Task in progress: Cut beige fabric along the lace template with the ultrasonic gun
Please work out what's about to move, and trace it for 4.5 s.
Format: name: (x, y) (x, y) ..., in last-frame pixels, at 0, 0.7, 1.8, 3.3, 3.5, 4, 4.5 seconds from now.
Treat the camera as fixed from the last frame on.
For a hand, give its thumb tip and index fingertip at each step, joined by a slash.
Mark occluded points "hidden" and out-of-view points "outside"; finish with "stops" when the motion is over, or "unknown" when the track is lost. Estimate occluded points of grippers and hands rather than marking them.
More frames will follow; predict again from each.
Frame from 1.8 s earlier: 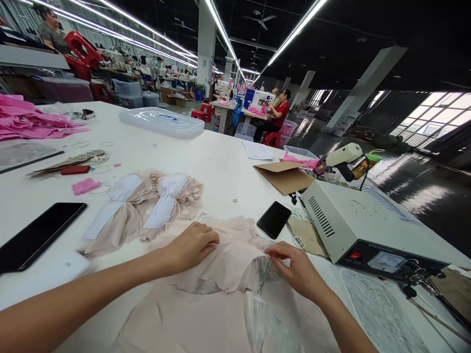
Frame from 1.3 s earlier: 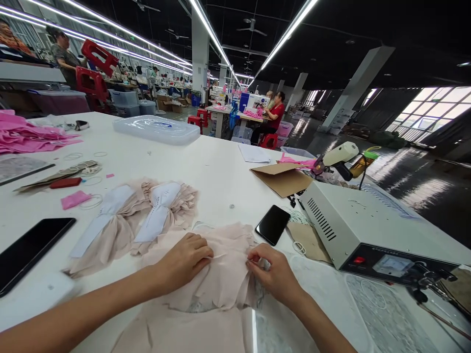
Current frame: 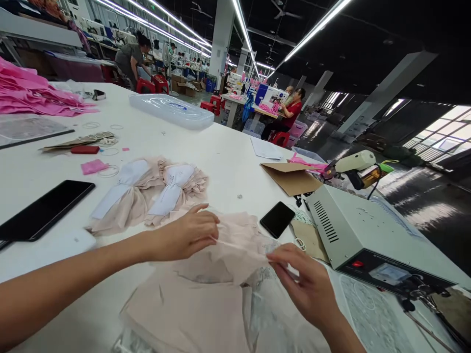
beige fabric piece: (235, 255) (213, 328) hidden hidden hidden hidden hidden
beige fabric piece: hidden (229, 251) (231, 255) (233, 251) (232, 257) (231, 290) (234, 303)
left hand: (213, 239)/(213, 247) (215, 252)/(222, 249) (223, 242)/(221, 247) (225, 236)/(227, 236) (224, 237)/(224, 243) (210, 281)/(222, 291) (207, 295)/(231, 305)
right hand: (276, 265)/(266, 261) (254, 257)/(252, 253) (257, 250)/(253, 250) (255, 245)/(255, 244) (267, 257)/(263, 264) (280, 309)/(264, 316) (290, 328)/(280, 331)

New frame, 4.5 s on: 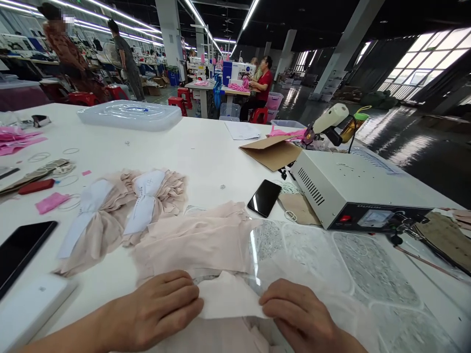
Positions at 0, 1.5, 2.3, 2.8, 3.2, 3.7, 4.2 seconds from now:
beige fabric piece: (230, 299) (215, 306) hidden hidden hidden hidden hidden
beige fabric piece: hidden (233, 246) (216, 302) (207, 336) (207, 336) hidden hidden
left hand: (184, 312)/(213, 312) (215, 237)/(217, 237) (174, 323)/(187, 338) (168, 350)/outside (199, 240)/(200, 237) (201, 234)/(203, 237) (200, 231)/(205, 241)
right hand: (279, 312)/(265, 322) (265, 232)/(258, 236) (268, 280)/(257, 287) unknown

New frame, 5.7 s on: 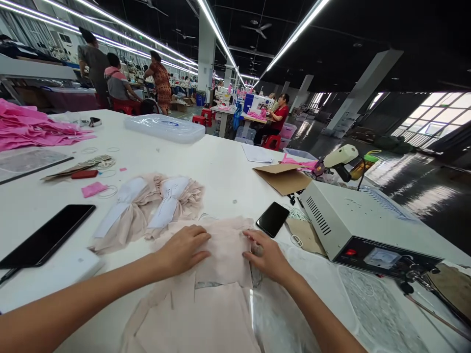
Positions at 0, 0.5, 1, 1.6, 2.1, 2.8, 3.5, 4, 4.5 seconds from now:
beige fabric piece: (224, 253) (229, 269) (221, 296) hidden hidden hidden hidden hidden hidden
beige fabric piece: hidden hidden (225, 253) (222, 252) (219, 327) (221, 300) hidden hidden hidden
beige fabric piece: hidden hidden hidden hidden hidden (229, 250) (231, 270) (217, 307) hidden
left hand: (206, 251)/(210, 242) (199, 262)/(208, 270) (202, 237)/(204, 242) (206, 234)/(209, 241) (176, 345)/outside (215, 235)/(218, 240) (197, 259)/(206, 265) (209, 234)/(216, 234) (206, 239)/(214, 242)
right hand: (248, 250)/(243, 236) (259, 269)/(251, 271) (250, 243)/(244, 245) (232, 251)/(223, 231) (267, 349)/outside (253, 244)/(249, 247) (266, 274)/(261, 281) (251, 244)/(246, 234) (258, 248)/(254, 251)

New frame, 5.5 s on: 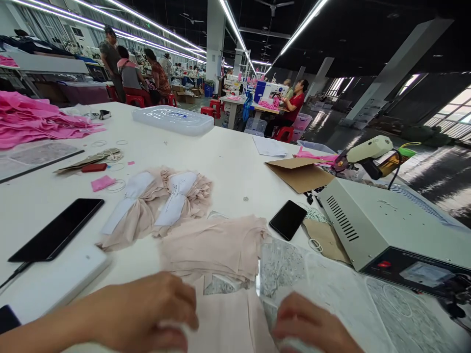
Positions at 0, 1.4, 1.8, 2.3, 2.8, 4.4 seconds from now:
beige fabric piece: hidden (235, 248) (242, 250) (232, 313) hidden hidden
beige fabric piece: hidden hidden hidden hidden (233, 240) (237, 313)
left hand: (190, 340)/(193, 344) (212, 243)/(215, 245) (224, 241)/(234, 228) (196, 322)/(199, 327) (217, 230)/(220, 230) (209, 350)/outside
right hand: (278, 338)/(274, 341) (251, 234)/(249, 225) (261, 232)/(260, 238) unknown

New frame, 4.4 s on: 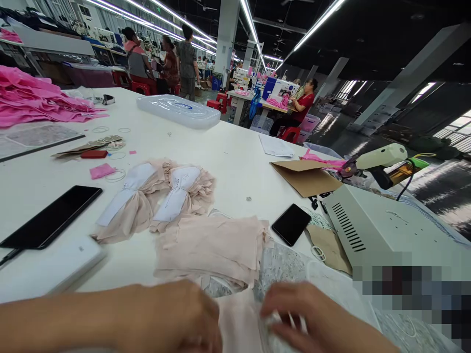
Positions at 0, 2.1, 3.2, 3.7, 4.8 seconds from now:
beige fabric piece: hidden (224, 247) (243, 238) (245, 238) (231, 332)
left hand: outside (210, 287)/(213, 297) (222, 236)/(226, 242) (224, 234)/(229, 241) (191, 327)/(183, 348)

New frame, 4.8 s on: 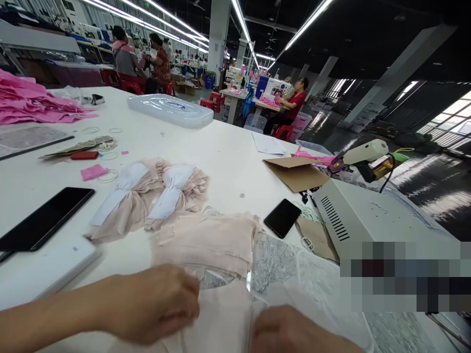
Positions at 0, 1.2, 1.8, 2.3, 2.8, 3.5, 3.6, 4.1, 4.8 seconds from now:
beige fabric piece: (210, 240) (235, 236) (239, 234) (240, 244) (223, 339) (219, 305) (219, 305) hidden hidden
beige fabric piece: hidden hidden hidden hidden (214, 241) (233, 235) (233, 234) (232, 234) (230, 227)
left hand: (186, 314)/(178, 333) (219, 221)/(225, 220) (225, 221)/(228, 223) (220, 231)/(224, 233) (196, 335)/outside (217, 220)/(216, 222) (217, 220)/(215, 222) (210, 231)/(213, 235) (213, 225)/(219, 221)
right hand: outside (254, 226)/(247, 223) (262, 224)/(263, 227) (278, 238)/(280, 241) outside (241, 217)/(243, 218) (245, 219)/(247, 221) (249, 229)/(244, 229) (249, 224)/(244, 228)

